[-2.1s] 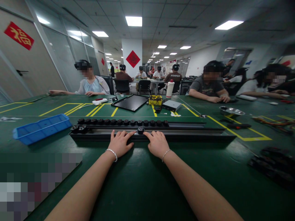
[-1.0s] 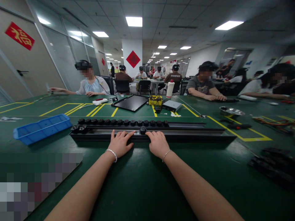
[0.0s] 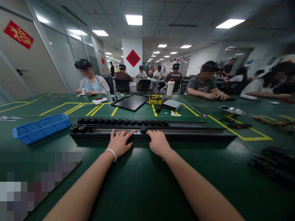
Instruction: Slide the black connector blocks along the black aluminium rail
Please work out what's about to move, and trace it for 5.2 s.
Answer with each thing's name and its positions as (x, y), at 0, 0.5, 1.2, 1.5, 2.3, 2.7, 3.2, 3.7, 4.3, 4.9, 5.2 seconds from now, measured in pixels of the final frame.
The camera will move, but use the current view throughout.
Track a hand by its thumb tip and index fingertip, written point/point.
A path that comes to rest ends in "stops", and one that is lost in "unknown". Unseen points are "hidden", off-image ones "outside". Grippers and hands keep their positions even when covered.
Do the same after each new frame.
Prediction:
left hand: (132, 143)/(135, 131) (132, 142)/(134, 131) (143, 140)/(140, 132) (143, 139)/(140, 132) (143, 139)/(142, 134) (143, 138)/(141, 130) (145, 139)/(146, 132) stops

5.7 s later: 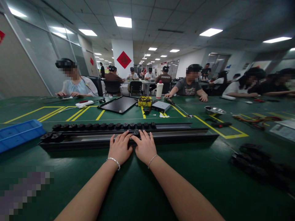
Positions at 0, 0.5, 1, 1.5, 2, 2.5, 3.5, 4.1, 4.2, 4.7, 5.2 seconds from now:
black connector block: (136, 133) (137, 132) (138, 132) (139, 133) (140, 132) (141, 132) (143, 132) (143, 132) stops
right hand: (137, 145)/(132, 137) (137, 146)/(132, 137) (137, 145)/(133, 137) (138, 144)/(134, 137) (139, 144)/(135, 137) (139, 143)/(136, 137) (140, 143)/(138, 137) (139, 140)/(138, 137) (140, 138)/(138, 137) (142, 138)/(140, 136) (142, 137)/(140, 137)

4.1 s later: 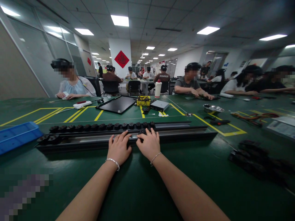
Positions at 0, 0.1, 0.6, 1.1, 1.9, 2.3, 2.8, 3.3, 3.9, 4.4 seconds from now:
black connector block: (142, 131) (143, 131) (144, 131) (144, 131) (147, 131) (147, 131) (149, 131) stops
right hand: (139, 139)/(137, 136) (139, 138)/(137, 136) (141, 137)/(139, 136) (141, 137)/(140, 136) (143, 136)/(141, 137) (143, 136)/(142, 138) (145, 136)/(143, 137) (147, 133)/(152, 126) (148, 134)/(151, 128) (149, 134)/(152, 129)

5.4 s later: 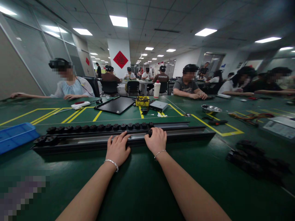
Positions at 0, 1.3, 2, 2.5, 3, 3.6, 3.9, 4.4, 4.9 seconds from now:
black connector block: (150, 132) (152, 132) (152, 132) (153, 132) (154, 132) (155, 131) (156, 131) (156, 131) (160, 132)
right hand: (149, 135)/(151, 130) (150, 134)/(151, 130) (151, 134)/(152, 130) (151, 134)/(153, 130) (152, 133)/(155, 130) (153, 134)/(156, 129) (154, 133)/(156, 127) (155, 133)/(158, 127) (158, 133)/(161, 128)

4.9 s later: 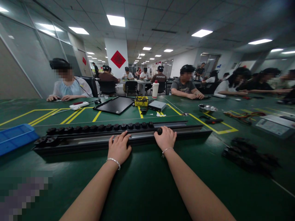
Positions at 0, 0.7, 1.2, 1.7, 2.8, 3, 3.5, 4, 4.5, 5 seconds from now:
black connector block: (159, 131) (161, 130) (162, 130) (162, 130) (164, 130) (164, 130) (165, 130) (166, 130) stops
right hand: (157, 132)/(160, 128) (159, 132)/(164, 127) (160, 132)/(163, 127) (160, 132)/(163, 127) (163, 132)/(165, 124) (162, 132)/(166, 125) (163, 132)/(167, 125) (163, 131)/(167, 126) (164, 131)/(168, 124) (166, 131)/(172, 124)

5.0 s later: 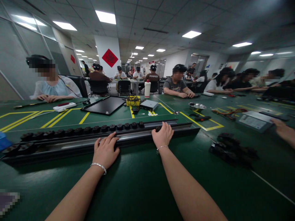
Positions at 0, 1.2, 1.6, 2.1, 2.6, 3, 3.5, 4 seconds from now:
black connector block: (158, 129) (161, 128) (162, 129) (164, 128) (165, 129) (166, 128) stops
right hand: (156, 131)/(163, 123) (159, 130)/(161, 126) (159, 130)/(161, 127) (161, 130)/(163, 124) (162, 129)/(164, 126) (163, 129)/(166, 125) (165, 129)/(167, 124) (166, 129)/(168, 124)

